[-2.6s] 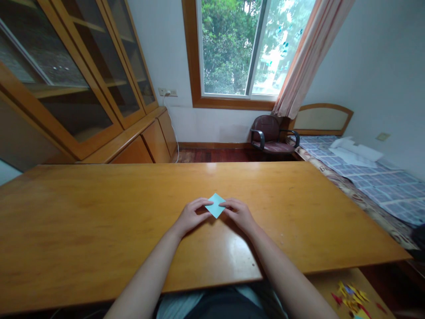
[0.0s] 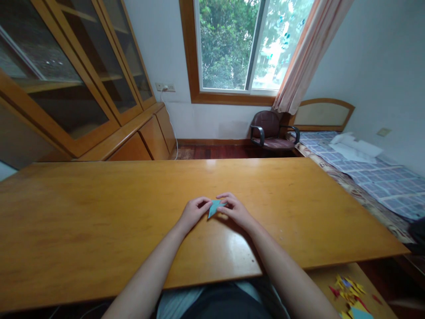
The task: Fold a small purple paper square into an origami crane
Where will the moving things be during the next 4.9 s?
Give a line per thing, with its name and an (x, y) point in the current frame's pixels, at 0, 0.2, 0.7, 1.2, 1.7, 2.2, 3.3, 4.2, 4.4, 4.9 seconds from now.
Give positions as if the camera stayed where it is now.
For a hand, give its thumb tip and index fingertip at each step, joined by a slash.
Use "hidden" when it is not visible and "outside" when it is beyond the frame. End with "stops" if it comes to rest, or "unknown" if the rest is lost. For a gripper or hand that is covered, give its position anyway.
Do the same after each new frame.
right hand: (218, 209)/(219, 208) (218, 209)/(221, 205) (218, 209)/(221, 205) (218, 209)/(221, 195) (217, 204)/(220, 201) (219, 203)/(223, 198) (218, 206)/(221, 197) (218, 205)/(220, 199) (218, 205)/(219, 199) (219, 204)/(222, 197)

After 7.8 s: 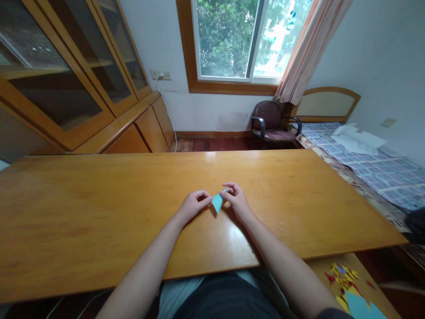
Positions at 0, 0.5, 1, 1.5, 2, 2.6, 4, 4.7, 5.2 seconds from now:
light blue paper square: (217, 202) (217, 200) (217, 198) (216, 194) (214, 191) (209, 186) (218, 200) (218, 199) (221, 195)
left hand: (212, 199)/(210, 203) (212, 199)/(209, 203) (211, 197)/(209, 201) (210, 195)/(208, 198) (208, 192)/(206, 196) (202, 188)/(201, 192) (213, 199)/(210, 202) (212, 198)/(209, 202) (212, 199)/(212, 197)
right hand: (221, 193)/(224, 187) (228, 187)/(231, 183) (218, 196)/(222, 186) (215, 200)/(220, 185) (214, 199)/(219, 185) (218, 196)/(222, 186) (225, 189)/(230, 182) (216, 198)/(217, 201) (220, 194)/(220, 197)

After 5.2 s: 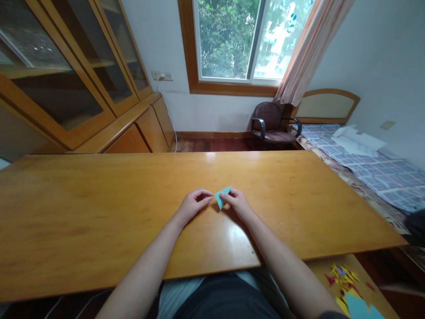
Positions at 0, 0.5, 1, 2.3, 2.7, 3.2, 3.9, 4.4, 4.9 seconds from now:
light blue paper square: (221, 196) (222, 195) (222, 195) (220, 196) (219, 196) (217, 197) (217, 193) (214, 190) (211, 189)
left hand: (212, 199)/(213, 197) (212, 199)/(216, 193) (212, 198)/(215, 193) (215, 197)/(215, 200) (215, 197)/(214, 200) (213, 196)/(210, 200) (212, 195)/(211, 199) (209, 192)/(207, 197) (206, 191)/(204, 196)
right hand: (220, 195)/(220, 197) (221, 194)/(220, 196) (221, 194)/(220, 195) (219, 195)/(218, 198) (218, 195)/(218, 198) (224, 189)/(222, 194) (215, 198)/(214, 202) (214, 200)/(212, 202) (214, 202)/(213, 206)

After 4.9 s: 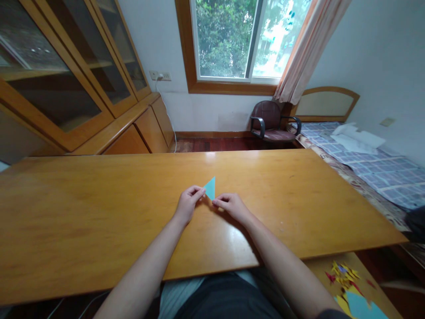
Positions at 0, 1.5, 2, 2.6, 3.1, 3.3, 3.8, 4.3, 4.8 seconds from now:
light blue paper square: (211, 189) (216, 198) (216, 199) (216, 198) (215, 195) (213, 194) (213, 192) (208, 188) (206, 186)
left hand: (206, 191)/(204, 196) (212, 197)/(208, 201) (213, 198)/(208, 202) (212, 197)/(208, 201) (210, 195)/(207, 200) (208, 193)/(205, 198) (208, 193)/(206, 197) (203, 189)/(201, 194) (201, 187)/(199, 192)
right hand: (213, 201)/(212, 206) (224, 188)/(223, 192) (219, 193)/(219, 198) (220, 192)/(218, 196) (214, 199)/(214, 204) (214, 200)/(214, 205) (213, 201)/(212, 206) (213, 200)/(211, 203) (213, 203)/(212, 207)

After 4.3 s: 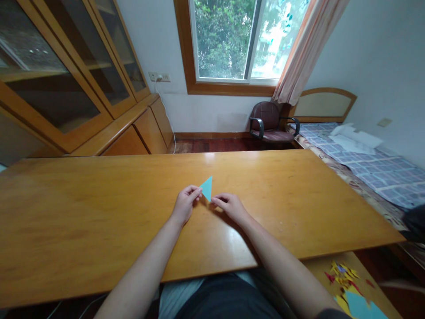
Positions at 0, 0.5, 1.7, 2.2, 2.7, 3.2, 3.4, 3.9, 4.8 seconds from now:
light blue paper square: (207, 189) (205, 187) (217, 193) (217, 193) (217, 196) (215, 195) stops
left hand: (202, 190)/(200, 195) (201, 188)/(199, 193) (213, 198)/(210, 201) (216, 204)/(211, 209) (217, 208)/(211, 213) (212, 202)/(207, 207) (210, 199)/(205, 205) (215, 201)/(214, 204) (214, 201)/(213, 203)
right hand: (212, 200)/(210, 204) (212, 204)/(211, 208) (216, 196)/(216, 201) (217, 196)/(219, 202) (224, 190)/(226, 198) (227, 188)/(227, 193) (223, 190)/(221, 191) (217, 196)/(218, 201) (216, 199)/(219, 204)

